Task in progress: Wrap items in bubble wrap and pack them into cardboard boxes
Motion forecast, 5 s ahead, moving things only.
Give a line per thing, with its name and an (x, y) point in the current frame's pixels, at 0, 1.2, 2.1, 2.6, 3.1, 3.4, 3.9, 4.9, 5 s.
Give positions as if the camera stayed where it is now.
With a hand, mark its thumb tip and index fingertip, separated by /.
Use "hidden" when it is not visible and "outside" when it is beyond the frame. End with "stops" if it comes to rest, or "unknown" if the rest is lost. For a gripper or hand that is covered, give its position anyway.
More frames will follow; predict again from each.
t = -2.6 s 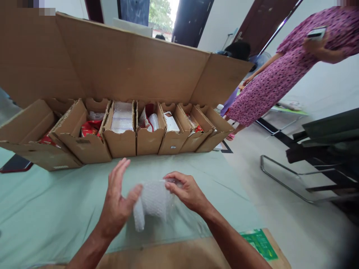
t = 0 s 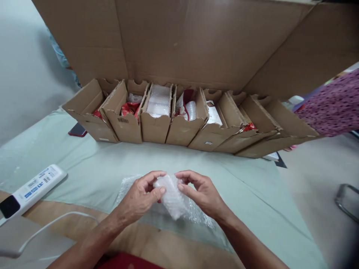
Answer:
bubble wrap sheet: (171, 196) (182, 208) (174, 195) stops
bubble wrap sheet: hidden hidden hidden hidden (181, 175) (161, 178) (150, 183) (143, 178) (142, 181)
bubble wrap sheet: (191, 110) (191, 110) (191, 110) (191, 110) (191, 110) (191, 110) (191, 110) (188, 105) (172, 148)
left hand: (164, 185)/(167, 177) (153, 218)/(154, 214) (152, 207)/(165, 199) (152, 208)/(165, 198) (159, 185)/(156, 160) (159, 185)/(157, 182) (144, 182)/(139, 153) (139, 170)/(145, 168) (140, 169)/(144, 164)
right hand: (182, 183)/(178, 177) (223, 178)/(227, 174) unknown

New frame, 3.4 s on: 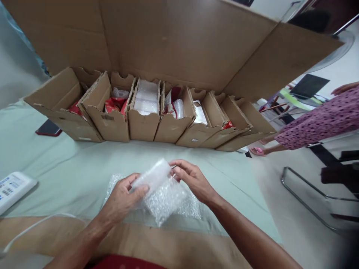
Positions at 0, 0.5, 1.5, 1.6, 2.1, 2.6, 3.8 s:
bubble wrap sheet: (151, 178) (141, 184) (133, 180) (132, 183) hidden hidden hidden
bubble wrap sheet: (178, 108) (178, 108) (180, 105) (164, 148) (163, 218) (140, 188) hidden
bubble wrap sheet: (146, 98) (146, 98) (146, 98) (146, 98) (146, 98) (145, 101) (133, 187)
bubble wrap sheet: (119, 93) (119, 93) (119, 93) (119, 93) (119, 93) (119, 93) (105, 78)
left hand: (151, 185)/(148, 182) (136, 184)/(129, 154) (129, 172)/(134, 169) (130, 171)/(134, 164) (149, 200)/(144, 201) (127, 181)/(131, 162) (125, 184)/(132, 178)
right hand: (173, 169)/(168, 168) (165, 183)/(160, 184) (196, 105)/(197, 105) (186, 150)/(186, 154) (155, 173)/(157, 174) (148, 99)/(148, 101) (111, 77)/(111, 80)

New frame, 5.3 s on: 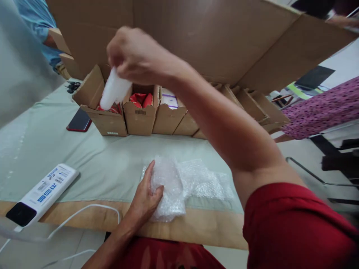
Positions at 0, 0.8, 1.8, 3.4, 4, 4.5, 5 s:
bubble wrap sheet: (165, 187) (150, 188) hidden hidden hidden hidden hidden
bubble wrap sheet: (114, 88) (227, 176) hidden hidden hidden hidden hidden
bunch of bubble wrap sheets: hidden hidden (180, 177) hidden outside (87, 125) (87, 125)
left hand: (159, 185)/(153, 162) (151, 187)/(135, 157) (173, 180)/(164, 171) unknown
right hand: (124, 64)/(120, 73) (248, 169)/(240, 164) (214, 187)/(208, 180) (177, 186)/(172, 184) (177, 184)/(172, 181) (177, 184)/(172, 183) (180, 189)/(174, 186)

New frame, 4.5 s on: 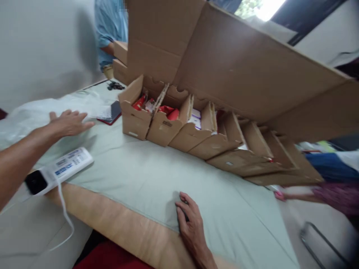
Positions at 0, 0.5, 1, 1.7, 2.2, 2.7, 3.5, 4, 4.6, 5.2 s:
cardboard bin with Super Meal carton: (294, 164) (294, 164) (289, 172) (298, 214) (289, 261) (249, 232) (206, 171) (214, 172) (213, 173) (221, 177)
right hand: (180, 207)/(175, 204) (182, 213)/(176, 208) (307, 184)/(319, 174) (326, 245)/(312, 242) (282, 250)/(260, 240) outside/(294, 247) (294, 199)/(282, 189) (197, 166)/(195, 167) (309, 202)/(295, 196) (235, 174)/(235, 171)

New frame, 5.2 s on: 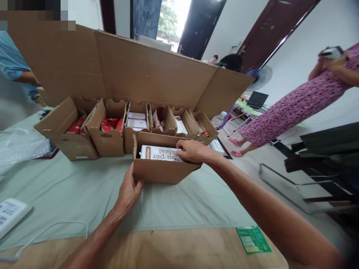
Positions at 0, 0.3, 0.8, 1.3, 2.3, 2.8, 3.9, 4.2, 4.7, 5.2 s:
cardboard bin with Super Meal carton: (165, 161) (161, 160) (161, 159) (153, 153) stops
clear bubble wrap sheet: hidden hidden hidden hidden outside (91, 191) (136, 218) (140, 224) (156, 226) (153, 210)
right hand: (174, 154)/(176, 151) (180, 153)/(175, 142) (175, 173)/(175, 167) (175, 172)/(175, 169) (32, 159)/(28, 159) (151, 199)/(141, 205) (183, 216)/(178, 216) (184, 219)/(186, 222) (194, 192)/(197, 202) (179, 178)/(181, 180)

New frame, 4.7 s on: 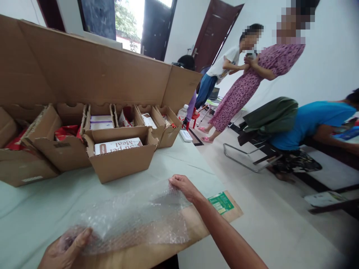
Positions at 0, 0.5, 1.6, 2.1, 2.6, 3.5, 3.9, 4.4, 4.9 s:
clear bubble wrap sheet: (135, 220) (130, 207) (130, 208) (130, 208) (130, 208) (130, 208) (124, 211) (134, 210) (138, 209)
right hand: (168, 178)/(172, 186) (155, 170)/(157, 172) (147, 169)/(146, 157) (143, 200)/(140, 186) (147, 197)/(146, 182) (186, 208)/(182, 197) (177, 211)/(173, 212) (180, 214)/(177, 197) (178, 207)/(179, 197)

